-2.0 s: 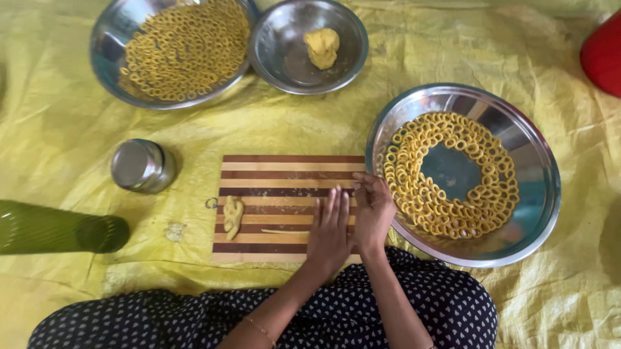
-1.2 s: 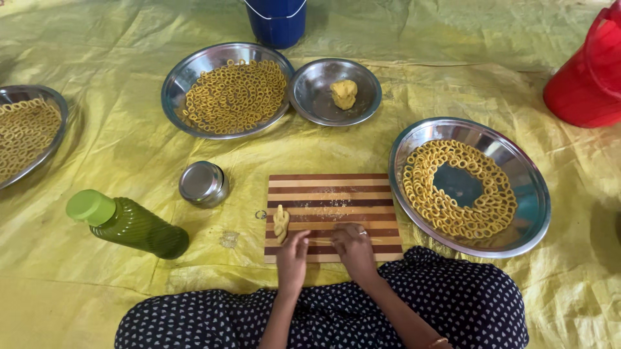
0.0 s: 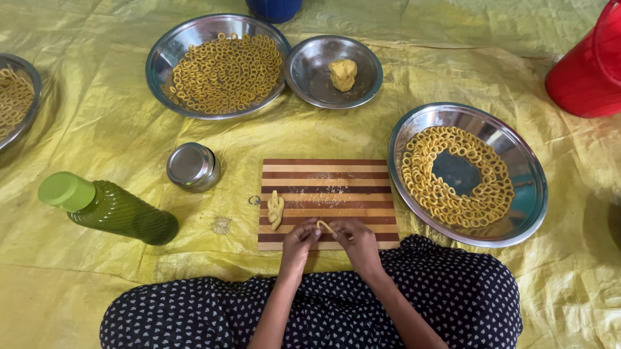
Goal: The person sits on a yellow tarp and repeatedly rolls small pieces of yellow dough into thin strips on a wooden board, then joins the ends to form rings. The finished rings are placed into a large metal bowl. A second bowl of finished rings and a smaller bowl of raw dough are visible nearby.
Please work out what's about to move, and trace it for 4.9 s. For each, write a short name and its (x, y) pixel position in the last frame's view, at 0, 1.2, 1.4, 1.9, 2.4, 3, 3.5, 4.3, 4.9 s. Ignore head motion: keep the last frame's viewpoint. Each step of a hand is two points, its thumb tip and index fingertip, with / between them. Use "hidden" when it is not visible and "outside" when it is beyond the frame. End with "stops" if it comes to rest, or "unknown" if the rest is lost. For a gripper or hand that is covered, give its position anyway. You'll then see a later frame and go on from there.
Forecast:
thin yellow dough strip: (326, 226) (325, 229) (326, 232) (350, 236) stops
left hand: (320, 232)/(322, 231) (314, 233)/(321, 229) (314, 233)/(317, 229) (304, 221)/(307, 222) (304, 222)/(306, 220) (305, 220)/(306, 226) (306, 222)/(308, 220) (298, 218)/(306, 218) (300, 218)/(306, 218)
right hand: (336, 235)/(334, 225) (331, 237)/(333, 225) (334, 236)/(335, 225) (321, 242)/(311, 236) stops

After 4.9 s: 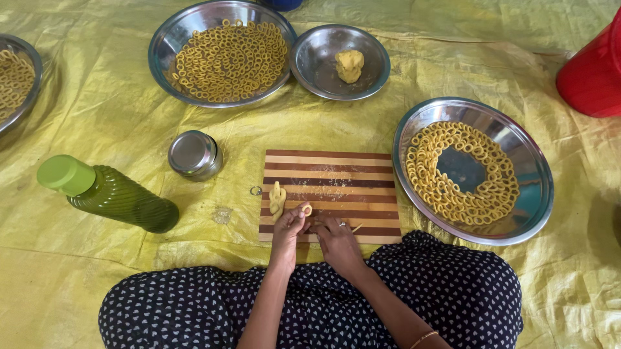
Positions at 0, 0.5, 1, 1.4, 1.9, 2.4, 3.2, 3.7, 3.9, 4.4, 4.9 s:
thin yellow dough strip: (355, 229) (356, 229) (339, 231) (327, 233) (327, 233) (327, 233) (329, 233) (325, 228) (324, 225) (326, 221) (324, 220)
small yellow dough ring: (307, 210) (306, 213) (322, 219) (327, 213) (466, 181) (460, 187) hidden hidden hidden hidden hidden
left hand: (303, 211)/(309, 210) (303, 209)/(310, 214) (318, 223)/(320, 222) (314, 218)/(318, 216) (302, 214)/(308, 212) (302, 213)/(308, 210) (306, 232)/(311, 226) (311, 223)/(315, 220) (307, 223)/(312, 222) (316, 221)/(316, 225) (321, 230)/(322, 223)
right hand: (322, 236)/(315, 230) (322, 236)/(316, 229) (328, 227)/(325, 214) (333, 218)/(330, 205) (469, 181)/(469, 176) (462, 189)/(460, 182) (348, 224)/(347, 221) (329, 234)/(329, 227) (333, 228)/(332, 222) (339, 225)/(332, 219) (330, 231)/(333, 217)

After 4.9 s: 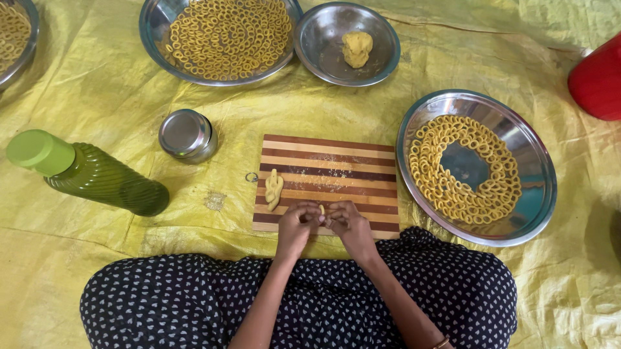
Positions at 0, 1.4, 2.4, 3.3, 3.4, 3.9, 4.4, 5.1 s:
left hand: (319, 221)/(320, 214) (309, 209)/(313, 210) (306, 205)/(309, 210) (302, 203)/(306, 212) (301, 203)/(306, 213) stops
right hand: (328, 222)/(332, 209) (341, 224)/(319, 215) (327, 224)/(320, 218) stops

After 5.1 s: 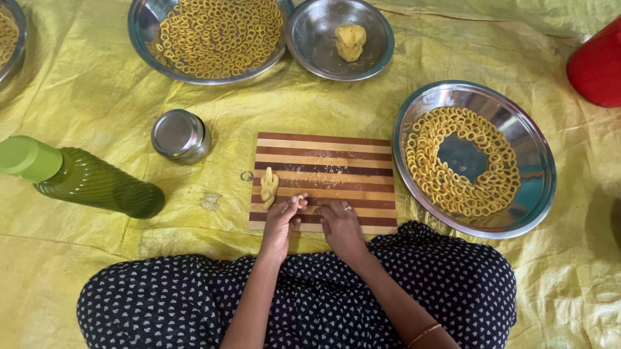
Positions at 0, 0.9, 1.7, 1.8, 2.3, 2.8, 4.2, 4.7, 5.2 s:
small yellow dough ring: (301, 202) (303, 201) (304, 201) (304, 199) (303, 199) (305, 202) (323, 206) (368, 171) (478, 172)
left hand: (295, 198)/(303, 207) (300, 199)/(307, 206) (301, 200)/(308, 206) (301, 200)/(308, 206) (304, 201)/(308, 206) (302, 201)/(307, 207) (319, 215)/(325, 209) (302, 200)/(305, 195) (305, 202)/(306, 197)
right hand: (326, 219)/(318, 213) (326, 220)/(319, 213) (326, 220)/(318, 213) (325, 220)/(318, 213) (325, 219)/(317, 213) (324, 221)/(317, 214) (324, 214)/(316, 201) (378, 170)/(370, 162) (479, 180)/(479, 163)

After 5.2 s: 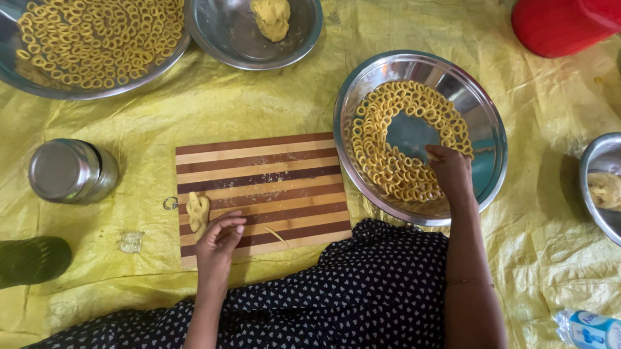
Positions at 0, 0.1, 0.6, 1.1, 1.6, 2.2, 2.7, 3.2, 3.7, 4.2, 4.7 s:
thin yellow dough strip: (276, 235) (276, 235) (276, 235) (276, 235) (277, 239) (279, 235) (282, 233) (276, 236) (280, 237) (273, 235) (260, 229)
left hand: (242, 228)/(243, 222) (243, 228)/(244, 221) (243, 228)/(244, 220) (244, 227)/(244, 220) (264, 238)/(269, 226) (267, 245)/(271, 238) (269, 238)/(271, 233) (273, 241)/(272, 232) (272, 241)/(273, 237) (268, 237)/(268, 235) (256, 231)/(262, 228)
right hand: (431, 163)/(429, 145) (430, 163)/(428, 145) (429, 166)/(424, 149) (363, 193)/(360, 182) (288, 244)/(289, 242) (291, 240)/(291, 229) (297, 233)/(292, 228) (285, 240)/(282, 226) (280, 241)/(282, 224) (290, 236)/(285, 220) (286, 235)/(285, 218)

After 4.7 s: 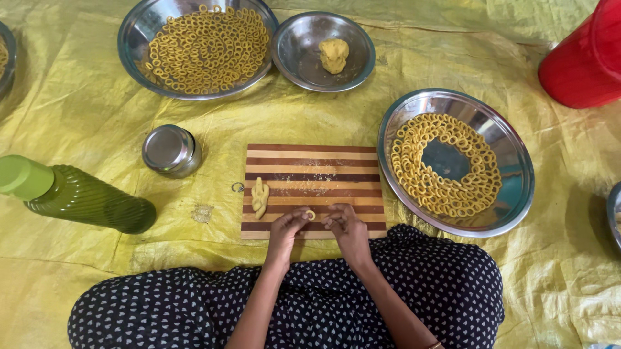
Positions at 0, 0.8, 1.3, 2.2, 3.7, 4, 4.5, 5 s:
thin yellow dough strip: (310, 215) (310, 218) (308, 218) (307, 211) (313, 216) (316, 215) (419, 154) (422, 156)
right hand: (331, 222)/(331, 208) (329, 223)/(329, 208) (329, 223)/(329, 208) (331, 223)/(329, 208) (319, 226)/(314, 212) (321, 220)/(312, 210) (429, 158)/(422, 150) (430, 156)/(424, 151)

